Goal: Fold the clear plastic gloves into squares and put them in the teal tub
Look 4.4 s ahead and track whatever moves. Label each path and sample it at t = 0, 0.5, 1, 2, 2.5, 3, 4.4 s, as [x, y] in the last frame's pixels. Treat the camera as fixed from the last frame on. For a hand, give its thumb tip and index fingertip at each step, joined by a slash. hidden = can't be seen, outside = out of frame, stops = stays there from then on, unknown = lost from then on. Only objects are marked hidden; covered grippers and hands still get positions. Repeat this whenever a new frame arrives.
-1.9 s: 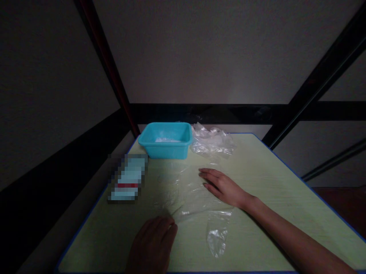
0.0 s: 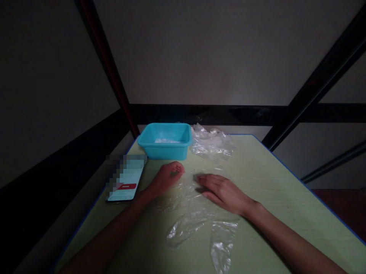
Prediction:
clear plastic glove: [197, 204] [190, 198] [190, 197] [192, 189] [195, 186] stops
left hand: [181, 171]/[183, 173] [168, 161]/[168, 164] [188, 191]/[190, 193] [197, 230]/[199, 213] [197, 203]/[194, 210] [195, 194]/[190, 198] [184, 192]/[188, 183]
right hand: [201, 194]/[194, 183] [187, 190]/[186, 171] [202, 221]/[200, 212] [205, 219]/[207, 225] [230, 215]/[226, 205] [224, 196]/[226, 200] [227, 189]/[227, 190]

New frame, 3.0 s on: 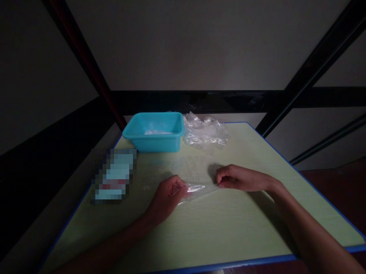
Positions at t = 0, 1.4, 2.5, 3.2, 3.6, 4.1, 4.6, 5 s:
left hand: [189, 187]/[183, 192] [177, 186]/[181, 176] [199, 234]/[204, 197] [196, 232]/[205, 198] [195, 226]/[204, 194] [193, 214]/[197, 205] [192, 205]/[194, 209] [192, 205]/[193, 209]
right hand: [219, 187]/[221, 191] [221, 179]/[222, 180] [205, 229]/[198, 193] [228, 211]/[222, 185] [230, 209]/[224, 183] [196, 232]/[193, 199] [198, 231]/[194, 197] [217, 217]/[212, 191]

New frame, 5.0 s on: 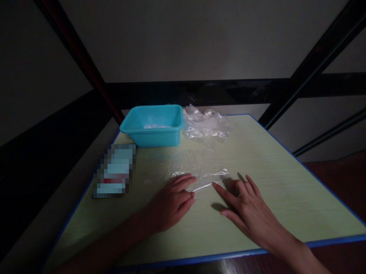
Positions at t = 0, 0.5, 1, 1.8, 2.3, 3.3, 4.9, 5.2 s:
clear plastic glove: [190, 170] [191, 170] [190, 170] [187, 170] [197, 181] [203, 193] [204, 192] [204, 187]
left hand: [193, 198]/[194, 202] [193, 197]/[194, 203] [193, 197]/[193, 203] [193, 201]/[194, 203] [171, 205]/[172, 185] [188, 217]/[197, 207] unknown
right hand: [218, 210]/[213, 184] [236, 194]/[233, 175] [226, 188]/[224, 169] [225, 175]/[222, 175] [241, 219]/[236, 219] [189, 251]/[191, 256] [231, 191]/[235, 201] [226, 188]/[235, 198]

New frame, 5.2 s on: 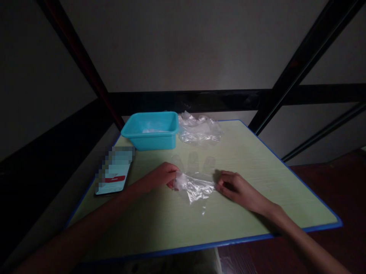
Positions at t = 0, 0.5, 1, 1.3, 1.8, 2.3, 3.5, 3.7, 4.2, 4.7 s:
clear plastic glove: [196, 184] [194, 178] [194, 175] [193, 176] [193, 176] [193, 176] [191, 175] [189, 174] [193, 175] [194, 175]
left hand: [179, 176]/[178, 182] [182, 168]/[178, 178] [177, 184]/[176, 173] [177, 187]/[176, 168] [177, 191]/[176, 163] [173, 183]/[170, 159] [177, 171]/[178, 159] [171, 164]/[170, 157] [177, 164]/[171, 156] [180, 167]/[177, 152]
right hand: [216, 185]/[224, 194] [212, 177]/[225, 190] [212, 178]/[223, 188] [212, 178]/[223, 189] [212, 180]/[222, 189] [212, 181]/[221, 189] [199, 183]/[193, 169] [194, 191]/[186, 180] [186, 210]/[177, 195] [187, 210]/[177, 196]

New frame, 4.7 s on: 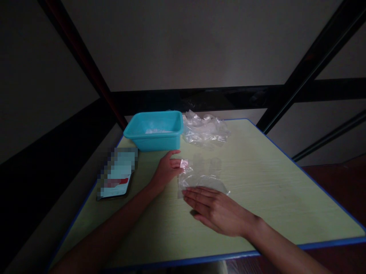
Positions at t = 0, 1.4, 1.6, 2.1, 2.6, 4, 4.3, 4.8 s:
left hand: [185, 170]/[181, 153] [199, 187]/[196, 168] [200, 188]/[197, 168] [194, 181]/[188, 163] [195, 179]/[185, 162] [192, 180]/[186, 161] [189, 182]/[186, 160] [185, 183]/[194, 188]
right hand: [193, 217]/[182, 201] [196, 179]/[196, 164] [198, 178]/[199, 162] [201, 177]/[201, 160] [202, 178]/[202, 161] [209, 168]/[206, 154] [208, 169]/[204, 159] [210, 203]/[208, 206]

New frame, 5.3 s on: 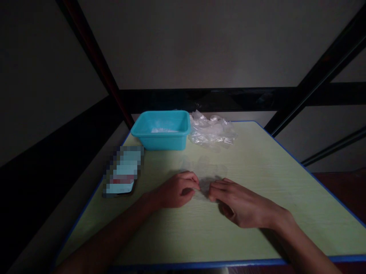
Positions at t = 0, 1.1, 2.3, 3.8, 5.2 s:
clear plastic glove: [204, 183] [206, 175] [202, 182] [202, 176] [197, 187]
left hand: [193, 191]/[201, 194] [193, 186]/[195, 191] [182, 164]/[176, 167] [187, 180]/[193, 164] [190, 178]/[185, 160]
right hand: [226, 205]/[214, 208] [222, 179]/[220, 183] [224, 160]/[226, 164] [218, 162]/[214, 163] [217, 164]/[213, 164]

